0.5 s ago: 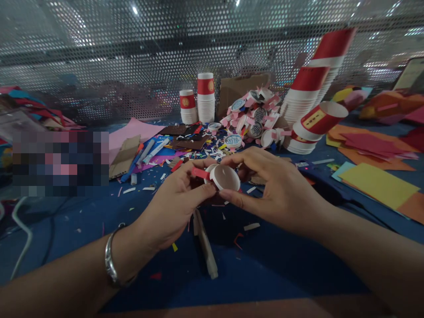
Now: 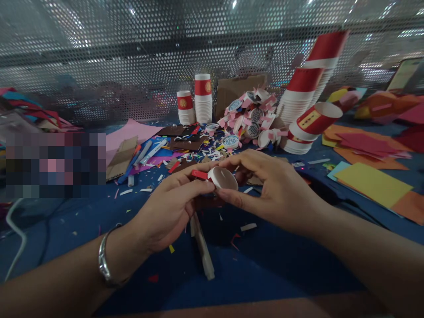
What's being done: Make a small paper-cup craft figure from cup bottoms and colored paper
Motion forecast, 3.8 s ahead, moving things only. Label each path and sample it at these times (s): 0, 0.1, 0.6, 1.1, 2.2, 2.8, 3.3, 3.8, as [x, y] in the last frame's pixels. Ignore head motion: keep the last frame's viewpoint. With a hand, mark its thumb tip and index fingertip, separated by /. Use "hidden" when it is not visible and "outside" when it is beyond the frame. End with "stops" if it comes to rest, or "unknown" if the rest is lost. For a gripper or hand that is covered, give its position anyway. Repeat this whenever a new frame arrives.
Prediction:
cup bottom with red paper strip: [212, 176] [212, 177] [208, 180] [209, 177] [212, 181] [211, 181] [214, 181] [215, 189]
plain white cup bottom: [225, 179] [223, 179] [219, 180] [220, 178] [222, 182] [220, 183] [221, 185] [222, 191]
left hand: [220, 183]/[229, 163] [220, 185]/[231, 163] [222, 191]/[226, 163] [220, 183]/[222, 161] [219, 179]/[227, 174] [223, 179]/[225, 175] [227, 182]/[230, 183] [227, 175]/[229, 195]
right hand: [220, 191]/[220, 171] [219, 191]/[219, 172] [219, 195]/[217, 176] [222, 192]/[219, 184] [224, 188]/[230, 192] [228, 191]/[228, 195] [228, 196]/[231, 199] [223, 192]/[232, 198]

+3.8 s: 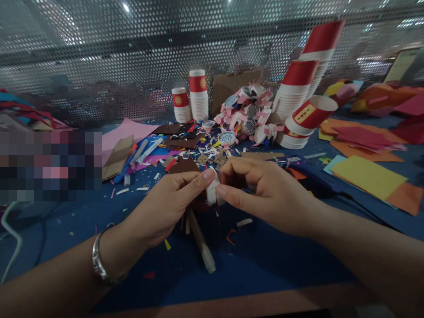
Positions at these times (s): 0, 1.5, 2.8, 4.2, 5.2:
cup bottom with red paper strip: [209, 186] [207, 193] [209, 187] [202, 181] [208, 188]
left hand: [221, 171]/[224, 192] [215, 170]/[225, 189] [216, 169]/[221, 184] [220, 210]/[226, 163] [224, 219]/[224, 175]
right hand: [217, 189]/[226, 194] [219, 202]/[222, 200] [221, 200]/[221, 199] [227, 206]/[228, 211] [234, 182]/[225, 183]

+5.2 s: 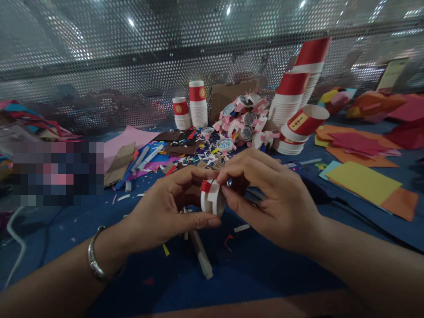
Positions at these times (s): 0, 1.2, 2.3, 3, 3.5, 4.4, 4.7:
cup bottom with red paper strip: [205, 194] [205, 197] [206, 199] [205, 193] [204, 194] [204, 188] [203, 184]
plain white cup bottom: [216, 198] [215, 197] [219, 200] [219, 192] [219, 192] [218, 188] [215, 186]
left hand: [221, 224]/[221, 182] [221, 224]/[223, 183] [222, 226]/[217, 183] [222, 207]/[214, 172] [220, 210]/[217, 168] [219, 194]/[214, 173] [217, 194]/[210, 173]
right hand: [230, 188]/[221, 190] [228, 186]/[217, 185] [225, 186]/[220, 188] [222, 185]/[219, 178] [215, 183]/[218, 178] [215, 185]/[213, 178] [218, 184]/[213, 174]

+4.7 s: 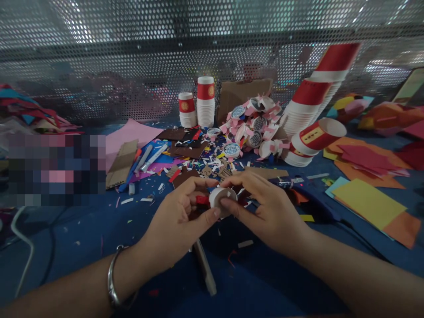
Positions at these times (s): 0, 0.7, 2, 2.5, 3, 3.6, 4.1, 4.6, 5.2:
cup bottom with red paper strip: [212, 199] [215, 202] [210, 201] [210, 199] [212, 201] [216, 206] [218, 204] [221, 206] [224, 208]
plain white cup bottom: [225, 202] [225, 204] [222, 204] [221, 205] [222, 202] [223, 207] [225, 206] [227, 208] [230, 209]
left hand: [226, 213]/[219, 187] [217, 196]/[212, 197] [217, 206]/[220, 196] [215, 207]/[219, 195] [213, 211]/[218, 200] [224, 222]/[217, 217] [216, 220]/[211, 227] [214, 217]/[221, 228] [211, 214]/[218, 229]
right hand: [227, 200]/[222, 189] [231, 200]/[227, 193] [230, 200]/[223, 193] [231, 199]/[223, 194] [233, 197]/[231, 192] [233, 204]/[230, 201] [237, 206]/[230, 199] [232, 203]/[233, 198] [232, 206]/[236, 194]

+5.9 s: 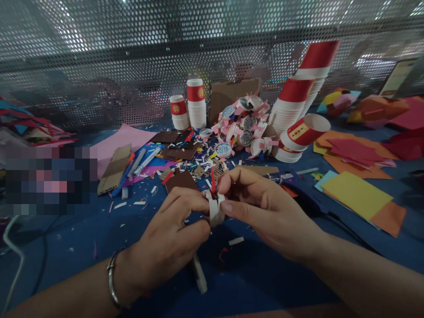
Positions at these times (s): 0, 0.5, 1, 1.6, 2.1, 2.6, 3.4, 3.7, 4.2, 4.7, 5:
cup bottom with red paper strip: [212, 210] [214, 210] [211, 212] [209, 206] [207, 201] [197, 183] [197, 185] [195, 187] [200, 197] [206, 194] [199, 198]
plain white cup bottom: [218, 211] [220, 212] [216, 212] [208, 219] [209, 198] [196, 178] [198, 183] [195, 185] [201, 192] [207, 187] [201, 192]
left hand: [199, 218]/[210, 234] [202, 223]/[211, 239] [208, 220]/[211, 230] [201, 230]/[192, 220] [211, 211]/[203, 190] [196, 183]/[189, 176] [195, 185]/[187, 181] [195, 182]/[195, 180] [204, 189]/[205, 187] [203, 190]/[201, 185] [201, 187]/[201, 193]
right hand: [220, 205]/[224, 194] [221, 209]/[224, 195] [216, 201]/[215, 196] [212, 215]/[214, 199] [216, 192]/[221, 199] [213, 198]/[221, 208] [212, 198]/[220, 209] [212, 199]/[218, 209] [209, 198]/[216, 207] [213, 189]/[223, 203] [212, 194]/[218, 198]

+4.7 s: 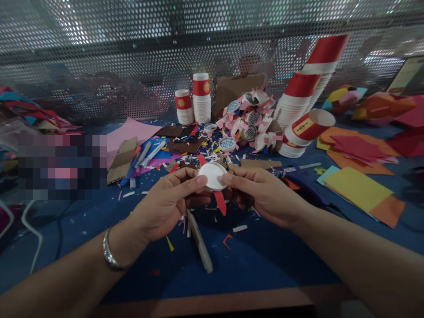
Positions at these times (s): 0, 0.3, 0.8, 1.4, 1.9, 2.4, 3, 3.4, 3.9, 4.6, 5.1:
cup bottom with red paper strip: [212, 182] [205, 185] [205, 192] [206, 180] [212, 183] [212, 179] [210, 178] [208, 176] [204, 172] [205, 179] [205, 182]
plain white cup bottom: [213, 176] [208, 180] [208, 189] [212, 183] [218, 186] [216, 186] [209, 172] [206, 170] [203, 167] [203, 173] [205, 178]
left hand: [210, 177]/[208, 173] [208, 175]/[207, 181] [213, 179]/[207, 193] [213, 187]/[199, 186] [219, 202]/[206, 191] [213, 190]/[203, 182] [200, 168]/[206, 166] [201, 167]/[205, 170] [196, 166]/[202, 167] [203, 178]/[196, 171] [207, 180]/[198, 173]
right hand: [219, 177]/[228, 191] [218, 182]/[223, 187] [213, 197]/[219, 201] [219, 191]/[220, 188] [228, 179]/[229, 176] [222, 185]/[225, 175] [226, 173]/[225, 176] [217, 189]/[229, 200] [219, 187]/[228, 198] [217, 195]/[226, 202] [213, 197]/[222, 203]

